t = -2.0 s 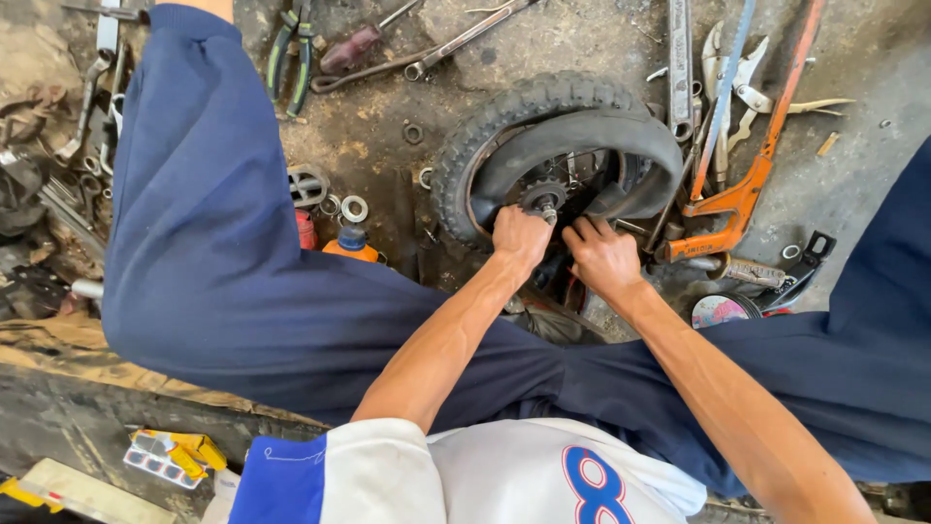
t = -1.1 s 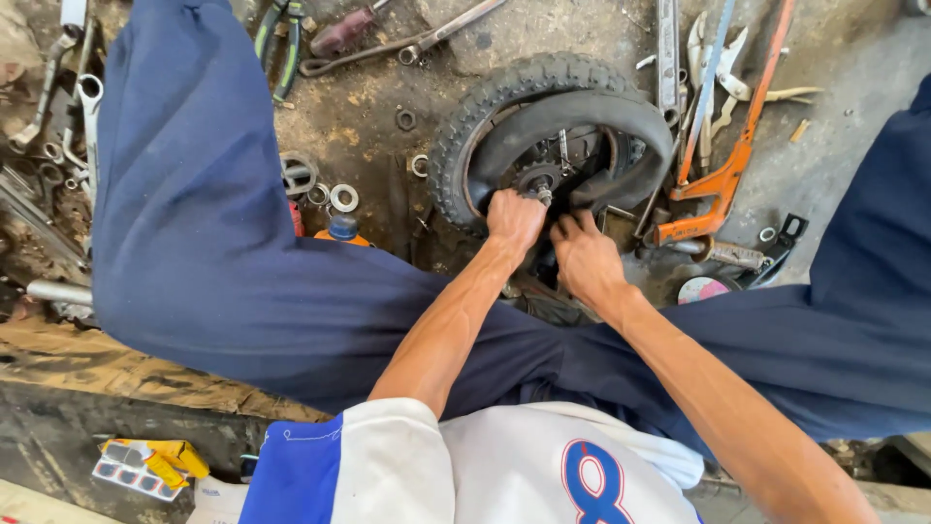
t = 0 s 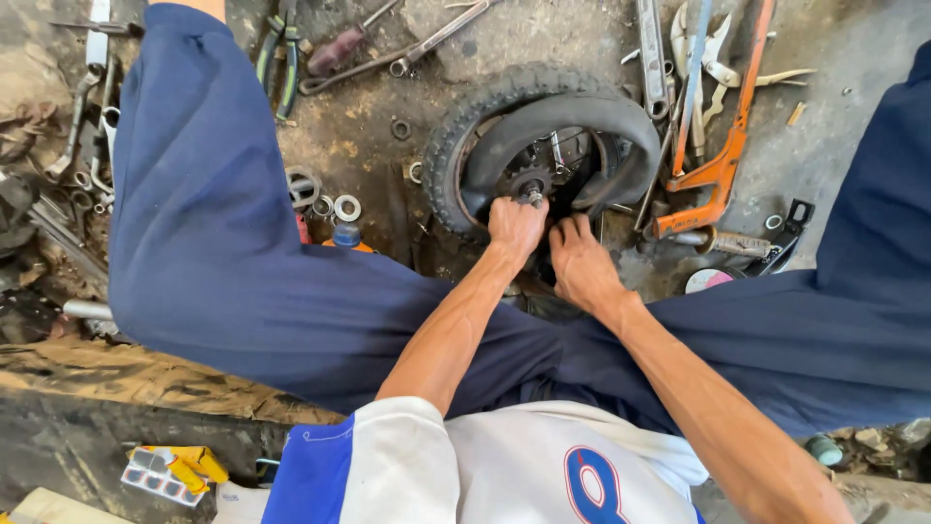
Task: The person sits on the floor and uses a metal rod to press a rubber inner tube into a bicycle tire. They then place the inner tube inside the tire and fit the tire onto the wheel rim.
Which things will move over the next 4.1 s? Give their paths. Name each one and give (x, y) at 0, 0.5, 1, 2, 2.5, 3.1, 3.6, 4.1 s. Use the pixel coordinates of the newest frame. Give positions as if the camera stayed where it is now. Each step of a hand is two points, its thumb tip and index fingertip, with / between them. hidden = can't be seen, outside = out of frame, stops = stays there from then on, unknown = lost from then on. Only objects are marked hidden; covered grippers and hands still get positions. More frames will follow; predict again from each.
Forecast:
small bicycle wheel with knobby tire: (532, 172) (535, 174) (540, 176) (551, 124) (549, 141) (544, 148) (546, 146) (551, 122)
black rubber inner tube: (576, 112) (578, 113) (581, 116) (584, 15) (594, 43) (577, 93) (575, 89) (588, 75)
left hand: (536, 204)/(532, 221) (539, 209)/(535, 221) (549, 208)/(544, 216) (506, 232)/(517, 216) (514, 210)/(516, 203) (480, 244)/(515, 214) (513, 232)/(509, 232) (501, 162)/(499, 157)
right hand: (568, 274)/(558, 239) (569, 261)/(562, 239) (556, 274)/(562, 244) (605, 225)/(593, 194) (589, 232)/(583, 200) (589, 221)/(580, 199) (593, 244)/(576, 207) (602, 182)/(624, 180)

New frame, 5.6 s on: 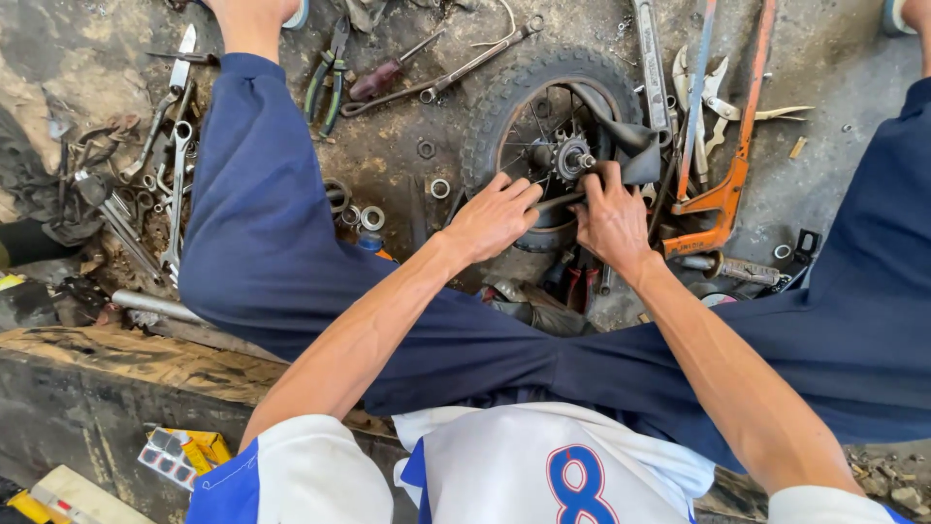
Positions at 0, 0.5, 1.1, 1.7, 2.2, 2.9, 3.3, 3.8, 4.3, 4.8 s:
small bicycle wheel with knobby tire: (556, 150) (560, 163) (560, 174) (552, 180) (547, 178) (553, 172) (552, 179) (556, 180) (555, 183) (549, 185)
black rubber inner tube: (628, 143) (629, 174) (612, 199) (597, 208) (579, 215) (598, 179) (602, 184) (604, 188) (603, 196) hidden
left hand: (521, 214)/(521, 216) (506, 228)/(510, 228) (499, 227)/(501, 231) (523, 256)/(544, 235) (536, 253)/(535, 250) (527, 260)/(522, 259) (519, 253)/(517, 263) (516, 256)/(515, 262) (519, 266)/(522, 263) (545, 274)/(558, 249)
right hand: (573, 206)/(586, 187) (575, 227)/(574, 215) (568, 270)/(551, 247) (564, 278)/(551, 264) (590, 226)/(580, 194) (590, 222)/(588, 214) (572, 237)/(582, 218) (599, 246)/(592, 237) (589, 245)/(586, 245) (600, 227)/(593, 225)

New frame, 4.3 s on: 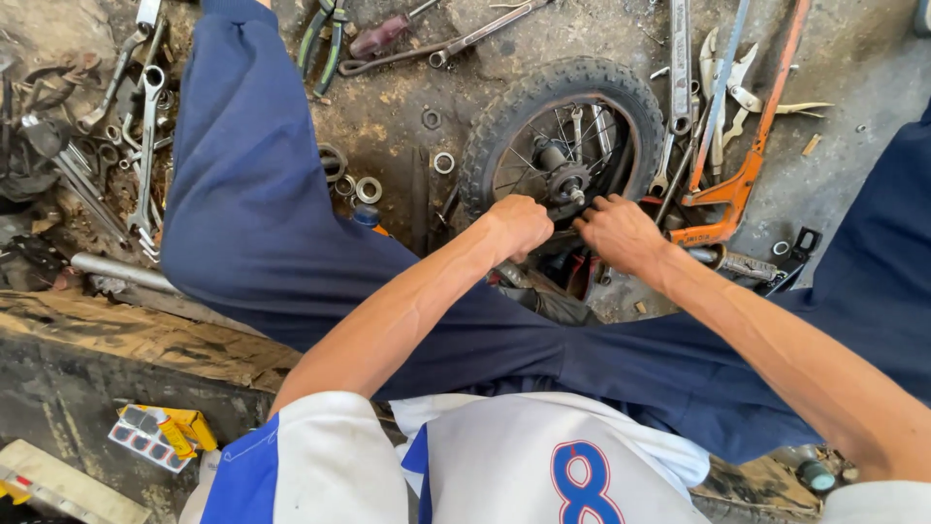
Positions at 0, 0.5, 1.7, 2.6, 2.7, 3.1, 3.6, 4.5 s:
small bicycle wheel with knobby tire: (561, 160) (555, 162) (549, 165) (583, 110) (582, 100) (551, 87) (560, 94) (585, 123)
left hand: (517, 246)/(520, 242) (541, 254)/(557, 229) (529, 237)/(534, 228) (561, 183)/(492, 162) (565, 157)/(497, 144) (498, 140)/(449, 153) (514, 141)/(490, 137) (537, 182)/(511, 180)
right hand: (592, 228)/(588, 228) (607, 211)/(601, 208) (583, 238)/(573, 220) (563, 208)/(567, 188) (632, 193)/(630, 185) (629, 147)/(629, 134) (652, 134)/(640, 145) (550, 196)/(545, 190)

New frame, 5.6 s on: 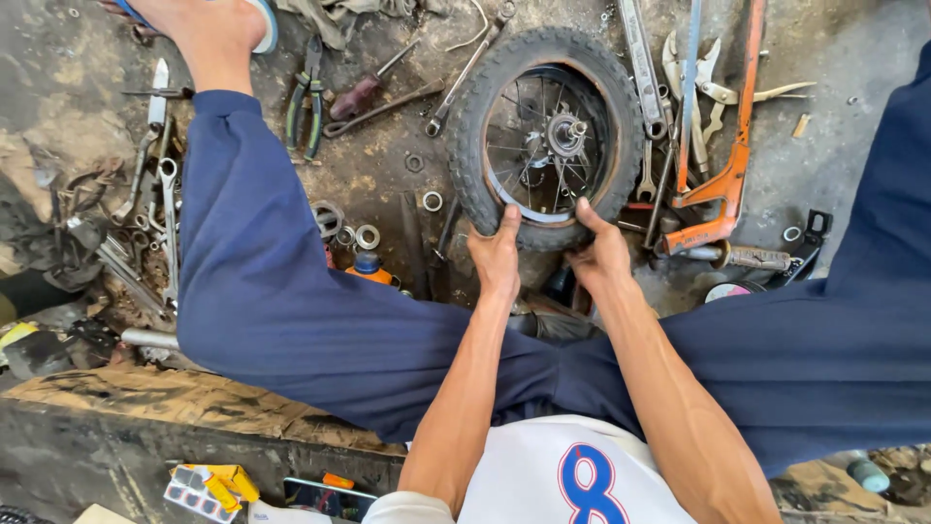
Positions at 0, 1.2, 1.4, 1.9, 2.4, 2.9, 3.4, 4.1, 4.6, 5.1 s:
small bicycle wheel with knobby tire: (547, 140) (550, 135) (546, 139) (538, 140) (538, 142) (537, 149) (530, 155) (541, 150) (550, 161) (559, 170)
left hand: (520, 204)/(503, 204) (488, 160)/(469, 176) (479, 160)/(470, 172) (448, 138)/(446, 157) (447, 130)/(454, 147) (457, 104)/(453, 118) (479, 175)/(440, 154) (555, 273)/(569, 229) (568, 273)/(580, 227) (584, 269)/(588, 248)
right hand: (582, 197)/(583, 208) (617, 178)/(598, 189) (621, 189)/(598, 197) (626, 155)/(604, 182) (636, 164)/(601, 184) (633, 153)/(627, 166) (627, 220)/(588, 189) (620, 224)/(598, 204) (618, 247)/(615, 220) (630, 265)/(627, 233)

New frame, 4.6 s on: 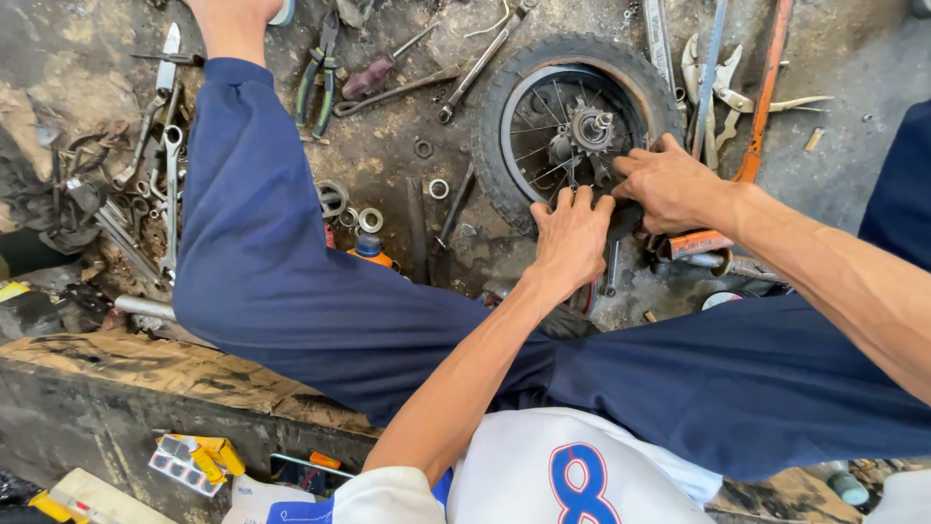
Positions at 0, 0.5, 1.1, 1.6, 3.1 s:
small bicycle wheel with knobby tire: (577, 138) (587, 148) (595, 143) (615, 151) (609, 166)
left hand: (586, 255)/(603, 207) (602, 251)/(608, 231) (534, 128)/(497, 133) (555, 163)/(519, 171) (555, 237)/(539, 232)
right hand: (640, 233)/(639, 205) (651, 251)/(650, 219) (683, 192)/(664, 223) (692, 175)/(666, 198) (569, 219)/(564, 214)

